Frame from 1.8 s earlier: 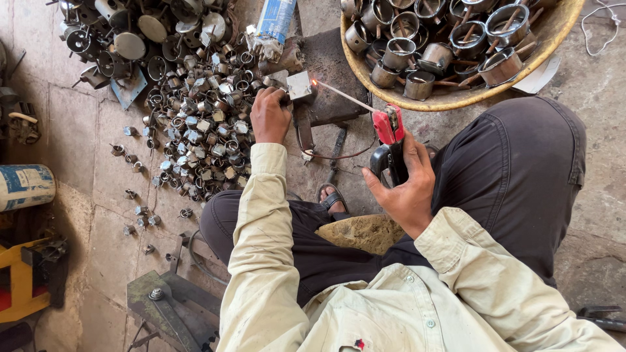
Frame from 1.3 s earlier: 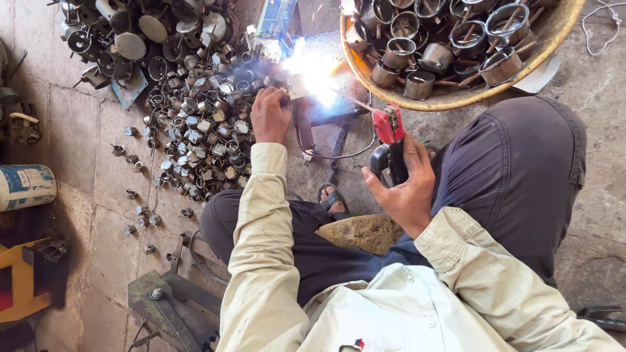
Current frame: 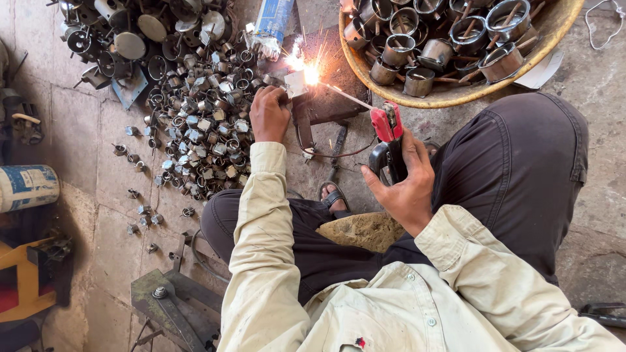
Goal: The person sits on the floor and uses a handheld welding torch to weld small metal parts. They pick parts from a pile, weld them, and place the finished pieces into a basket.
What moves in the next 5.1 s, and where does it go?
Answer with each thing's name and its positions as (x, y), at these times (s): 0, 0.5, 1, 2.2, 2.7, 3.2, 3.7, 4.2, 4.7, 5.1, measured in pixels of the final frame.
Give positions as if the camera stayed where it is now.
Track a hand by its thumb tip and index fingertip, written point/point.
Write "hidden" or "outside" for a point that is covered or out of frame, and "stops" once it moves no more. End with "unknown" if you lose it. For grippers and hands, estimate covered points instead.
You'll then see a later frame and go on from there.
red and black welding electrode holder with rod: (390, 137) (393, 137) (390, 136) (414, 138) (436, 134) (485, 132) (484, 138) (404, 157) (380, 153) (385, 153)
metal cup part with square plate: (295, 84) (294, 83) (295, 82) (291, 93) (232, 104) hidden hidden hidden hidden hidden
left hand: (283, 101)/(284, 95) (280, 101)/(280, 90) (287, 102)/(281, 90) (282, 114)/(285, 103) (217, 117)/(213, 111) (362, 90)/(388, 57) (390, 65)/(401, 48) (286, 110)/(284, 111) (284, 112)/(286, 102) (278, 118)/(280, 104)
right hand: (365, 169)/(399, 126) (367, 169)/(404, 127) (365, 168)/(400, 125) (380, 168)/(423, 123) (397, 162)/(445, 123) (423, 155)/(494, 122) (425, 160)/(496, 127) (367, 186)/(413, 144) (346, 187)/(390, 143) (359, 179)/(391, 142)

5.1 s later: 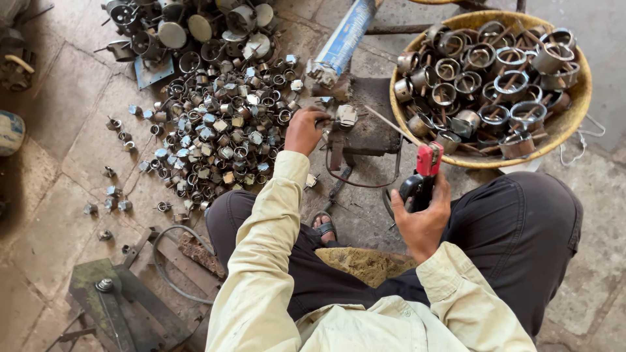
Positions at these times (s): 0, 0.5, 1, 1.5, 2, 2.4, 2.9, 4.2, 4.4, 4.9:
right hand: (394, 192)/(435, 166) (395, 192)/(433, 165) (389, 192)/(428, 163) (389, 191)/(426, 164) (390, 189)/(429, 162) (388, 190)/(427, 161) (391, 187)/(427, 161) (390, 187)/(420, 162) (394, 187)/(430, 162) (392, 192)/(435, 168)

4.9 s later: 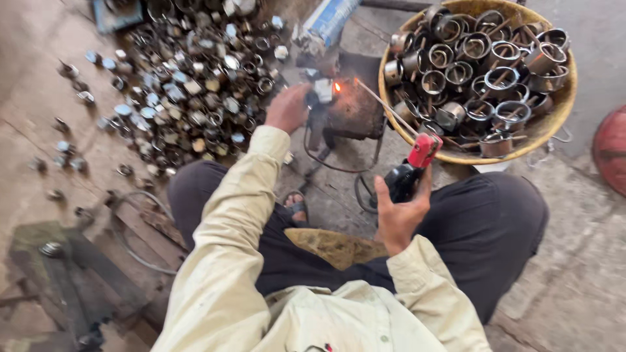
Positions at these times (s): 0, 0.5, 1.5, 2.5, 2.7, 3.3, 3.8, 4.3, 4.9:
red and black welding electrode holder with rod: (416, 164) (429, 167) (492, 180) (410, 171) (409, 169) (408, 164) stops
metal cup part with clipped-corner plate: (323, 91) (293, 78) hidden hidden hidden hidden hidden hidden hidden
left hand: (306, 102)/(311, 90) (270, 87)/(272, 80) (417, 71)/(431, 71) (318, 102)/(319, 96) (313, 105)/(320, 96) (317, 100)/(319, 95) (316, 102)/(321, 92) (314, 99)/(319, 91) (316, 98)/(320, 97)
right hand: (377, 179)/(423, 158) (387, 178)/(433, 158) (448, 180)/(506, 173) (376, 184)/(419, 164) (375, 184)/(418, 163) (376, 180)/(418, 156) stops

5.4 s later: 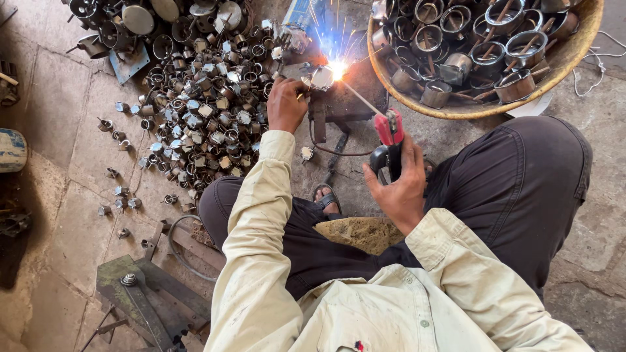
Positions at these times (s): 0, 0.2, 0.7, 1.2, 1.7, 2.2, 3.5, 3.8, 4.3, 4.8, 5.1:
red and black welding electrode holder with rod: (392, 141) (386, 143) (393, 140) (392, 141) (390, 143) (390, 141) (391, 144) (391, 144) (405, 149) (413, 141) (452, 133)
metal cup part with clipped-corner plate: (322, 78) (321, 78) (321, 78) (318, 80) (319, 79) (319, 77) (320, 80) (320, 80) (316, 91) (321, 78) (195, 63)
left hand: (302, 96)/(305, 91) (302, 94)/(304, 90) (300, 94)/(304, 86) (300, 96)/(303, 88) (301, 95)/(304, 87) (303, 94)/(309, 89) (307, 97)/(306, 95) (308, 95)/(308, 91) (295, 101)/(292, 90) (306, 88)/(303, 85) (206, 80)/(170, 61)
right hand: (366, 167)/(405, 130) (362, 169)/(400, 130) (367, 166)/(405, 129) (365, 167)/(407, 130) (365, 167)/(405, 130) (366, 167)/(405, 129) (365, 168)/(405, 132) (364, 169)/(405, 132) (372, 168)/(420, 138) (373, 160)/(424, 131) (405, 151)/(467, 124)

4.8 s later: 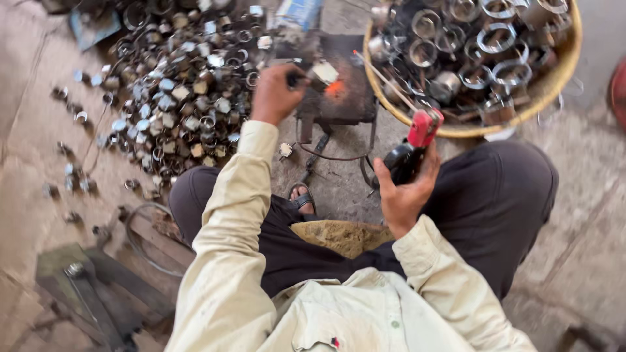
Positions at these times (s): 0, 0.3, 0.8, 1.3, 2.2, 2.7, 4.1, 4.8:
red and black welding electrode holder with rod: (417, 144) (456, 138) (516, 168) (521, 166) (392, 174) (386, 175) (386, 175) (385, 170)
metal cup part with clipped-corner plate: (324, 73) (193, 46) hidden hidden hidden hidden hidden hidden
left hand: (307, 82)/(305, 79) (204, 65)/(167, 41) (425, 92)/(448, 66) (473, 60)/(496, 60) (297, 119)/(298, 114) (296, 114)/(301, 103) (287, 121)/(289, 109) (290, 117)/(292, 104)
right hand: (375, 160)/(428, 134) (409, 153)/(470, 131) (460, 170)/(534, 158) (467, 170)/(535, 159) (358, 194)/(401, 164) (353, 194)/(395, 166) (357, 198)/(397, 167) (356, 192)/(396, 160)

